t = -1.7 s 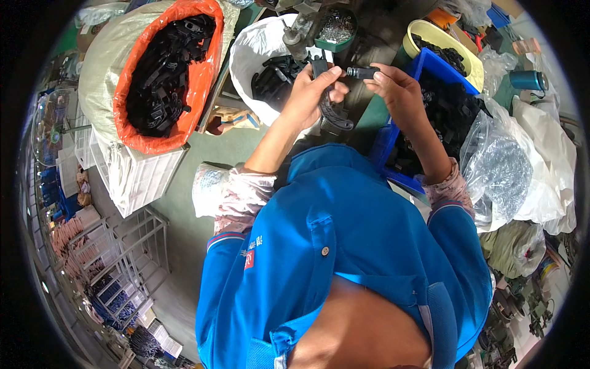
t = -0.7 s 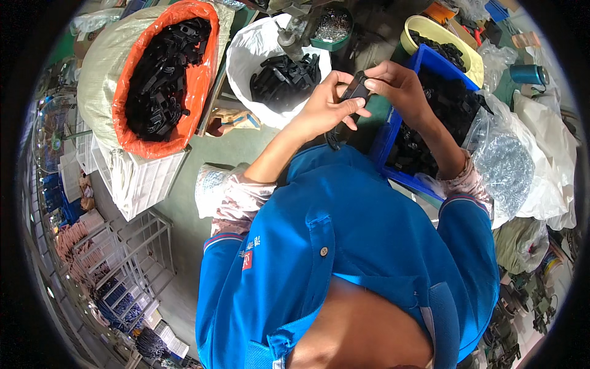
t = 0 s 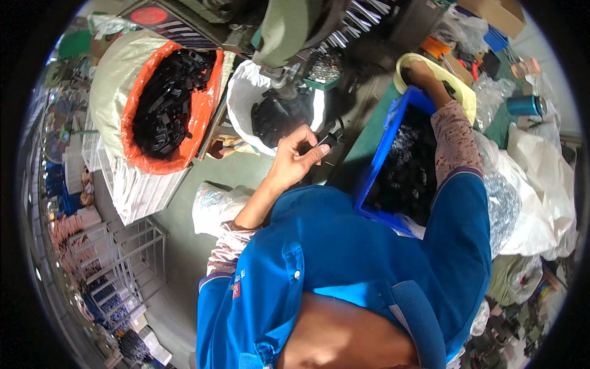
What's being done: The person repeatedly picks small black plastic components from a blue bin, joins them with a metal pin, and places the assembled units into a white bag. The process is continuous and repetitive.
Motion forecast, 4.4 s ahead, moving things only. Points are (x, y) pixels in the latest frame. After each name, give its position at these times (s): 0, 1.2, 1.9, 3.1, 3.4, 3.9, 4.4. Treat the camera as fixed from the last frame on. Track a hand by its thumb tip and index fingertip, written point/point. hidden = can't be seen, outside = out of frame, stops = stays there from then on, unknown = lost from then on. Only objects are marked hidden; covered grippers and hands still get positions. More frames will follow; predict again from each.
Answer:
curved black plastic strap: (318, 148) (271, 111) (271, 78) (280, 76) hidden hidden hidden
short black plastic lever: hidden (308, 101) (291, 79) (300, 73) hidden hidden hidden
left hand: (326, 147)/(314, 151) (277, 121)/(264, 118) (267, 87)/(273, 68) (273, 92)/(273, 81) (240, 76)/(246, 62) (185, 47)/(180, 39) (267, 109)/(278, 105)
right hand: (409, 72)/(408, 69) (311, 109)/(306, 93) (290, 88)/(290, 76) (354, 86)/(352, 74) (352, 75)/(359, 69) (306, 82)/(307, 76) (314, 98)/(315, 90)

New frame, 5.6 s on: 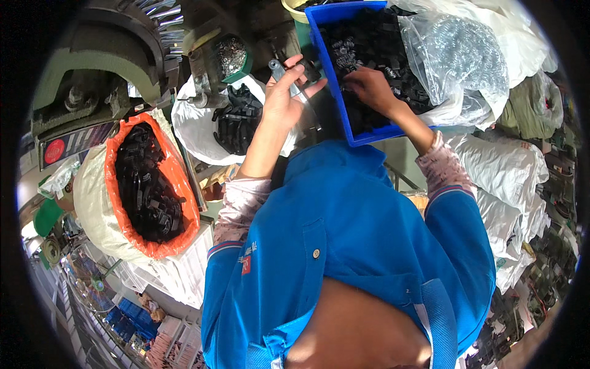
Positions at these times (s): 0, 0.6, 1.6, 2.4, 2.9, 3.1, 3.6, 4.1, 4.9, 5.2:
curved black plastic strap: (295, 90) (284, 97) (240, 125) (273, 129) (278, 124) (279, 123) (266, 97) (256, 105) (216, 121) (204, 124)
small black plastic clip: (310, 72) (304, 83) (262, 93) (272, 74) (275, 86) (276, 91) (269, 78) (255, 89) hidden hidden
small metal spring: hidden (313, 73) (255, 99) (273, 85) hidden hidden hidden hidden hidden hidden
short black plastic lever: hidden hidden hidden hidden hidden hidden hidden hidden (235, 82) (220, 93)
left hand: (300, 69)/(300, 58) (308, 91)/(301, 78) (250, 107)/(245, 107) (269, 112)/(272, 96) (279, 111)/(278, 94) (283, 109)/(278, 92) (276, 99)/(270, 104) (265, 102)/(261, 111) (228, 122)/(218, 128) (212, 129)/(203, 129)
right hand: (350, 85)/(346, 78) (322, 74)/(315, 66) (272, 85)/(264, 83) (274, 61)/(269, 59) (278, 77)/(274, 72) (281, 84)/(276, 80) (293, 45)/(285, 49) outside (241, 83)/(231, 76) (226, 97)/(218, 90)

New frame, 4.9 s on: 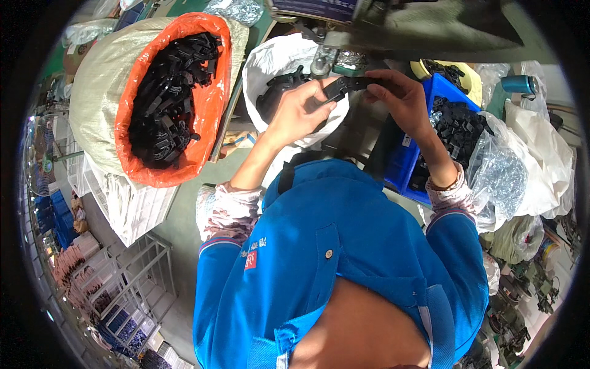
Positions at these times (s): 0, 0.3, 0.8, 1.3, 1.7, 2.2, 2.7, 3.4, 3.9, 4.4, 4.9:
curved black plastic strap: (323, 96) (307, 89) (307, 65) (311, 63) (302, 62) hidden hidden hidden hidden hidden hidden
short black plastic lever: (367, 82) (347, 78) (339, 62) (344, 64) (335, 60) hidden hidden hidden hidden hidden hidden
curved black plastic strap: hidden hidden hidden hidden hidden hidden hidden (268, 97) (359, 120) (405, 139) (388, 133)
small black plastic clip: hidden hidden hidden hidden hidden hidden hidden hidden hidden (426, 144) (408, 134)
left hand: (332, 105)/(320, 103) (313, 99)/(305, 93) (304, 71)/(296, 64) (304, 72)/(302, 62) (305, 72)/(304, 62) (253, 67)/(250, 53) (203, 52)/(184, 57) (263, 95)/(267, 84) (375, 123)/(373, 116) (421, 146)/(425, 138) (407, 133)/(410, 121)
right hand: (373, 88)/(367, 74) (347, 85)/(342, 72) (340, 71)/(340, 61) (352, 65)/(350, 56) (358, 62)/(355, 48) (375, 61)/(374, 51) (352, 66)/(352, 62) (339, 85)/(341, 79) (439, 122)/(439, 120) (429, 153)/(426, 150) (438, 112)/(433, 102)

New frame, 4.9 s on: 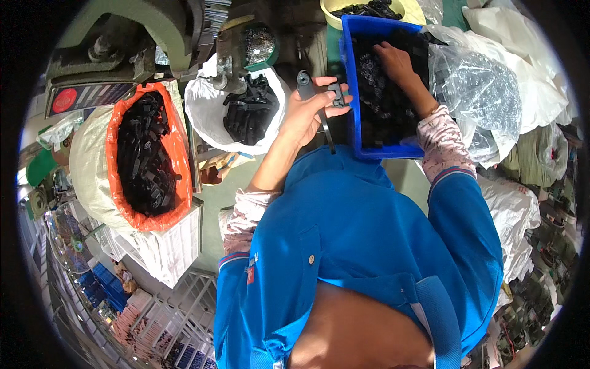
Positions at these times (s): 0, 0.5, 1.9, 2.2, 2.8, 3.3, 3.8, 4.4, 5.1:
curved black plastic strap: (314, 103) (312, 99) (264, 119) (272, 129) (284, 130) (286, 128) (287, 124) (290, 104) (256, 92)
small black plastic clip: (336, 94) (330, 88) (289, 87) (296, 74) (293, 84) (295, 88) (295, 89) (300, 89) hidden
small metal spring: hidden (370, 73) (280, 92) (289, 80) (291, 97) (294, 99) hidden hidden hidden
left hand: (333, 94)/(335, 79) (335, 95)/(331, 79) (274, 99)/(272, 99) (267, 109)/(268, 101) (288, 119)/(289, 100) (292, 117)/(293, 100) (298, 108)/(293, 94) (296, 103)/(286, 111) (268, 97)/(256, 105)
right hand: (384, 53)/(374, 46) (375, 76)/(370, 66) (299, 87)/(292, 79) (306, 66)/(296, 65) (299, 76)/(296, 72) (301, 78)/(299, 74) (301, 84)/(298, 80) outside (317, 34)/(303, 24)

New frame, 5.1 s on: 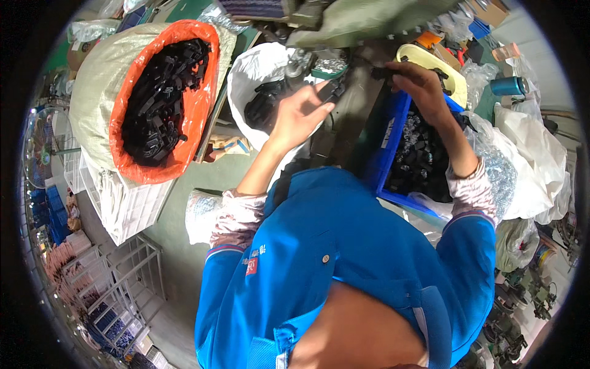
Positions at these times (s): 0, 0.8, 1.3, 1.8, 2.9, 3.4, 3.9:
curved black plastic strap: (321, 98) (280, 84) (288, 72) (287, 69) hidden hidden hidden
short black plastic lever: (383, 73) (314, 78) (314, 69) (315, 68) hidden hidden hidden
curved black plastic strap: hidden hidden hidden hidden hidden (159, 86) (259, 83)
left hand: (329, 107)/(315, 108) (284, 92)/(275, 88) (286, 77)/(294, 55) (284, 78)/(278, 70) (161, 101)/(157, 97) (164, 90)/(162, 87) (260, 89)/(258, 89)
right hand: (395, 80)/(388, 65) (315, 87)/(311, 71) (315, 78)/(317, 65) (325, 73)/(323, 62) (356, 69)/(360, 55) (316, 61)/(315, 61) (299, 79)/(302, 71)

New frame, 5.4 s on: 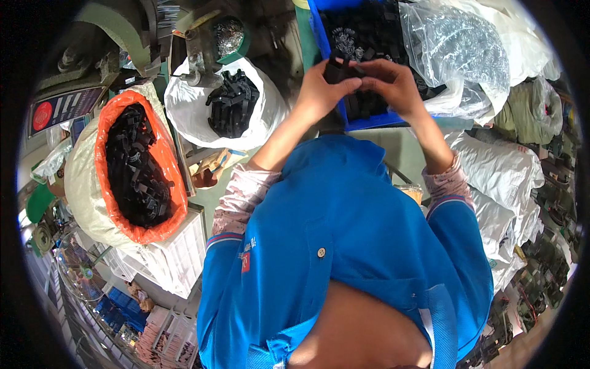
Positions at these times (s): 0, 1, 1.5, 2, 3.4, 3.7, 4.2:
curved black plastic strap: (336, 78) (318, 70) (342, 68) (342, 67) (345, 69) (339, 67) (346, 69)
small black plastic clip: (354, 71) (336, 79) hidden hidden hidden hidden hidden
left hand: (352, 77)/(348, 66) (339, 70)/(336, 63) (364, 75)/(358, 64) (365, 75)/(358, 64) (366, 72)/(357, 64) stops
right hand: (367, 78)/(362, 64) (376, 67)/(372, 66) (376, 74)/(370, 68) (374, 77)/(370, 74) (374, 79)/(371, 73) (374, 82)/(371, 71) (374, 84)/(373, 75)

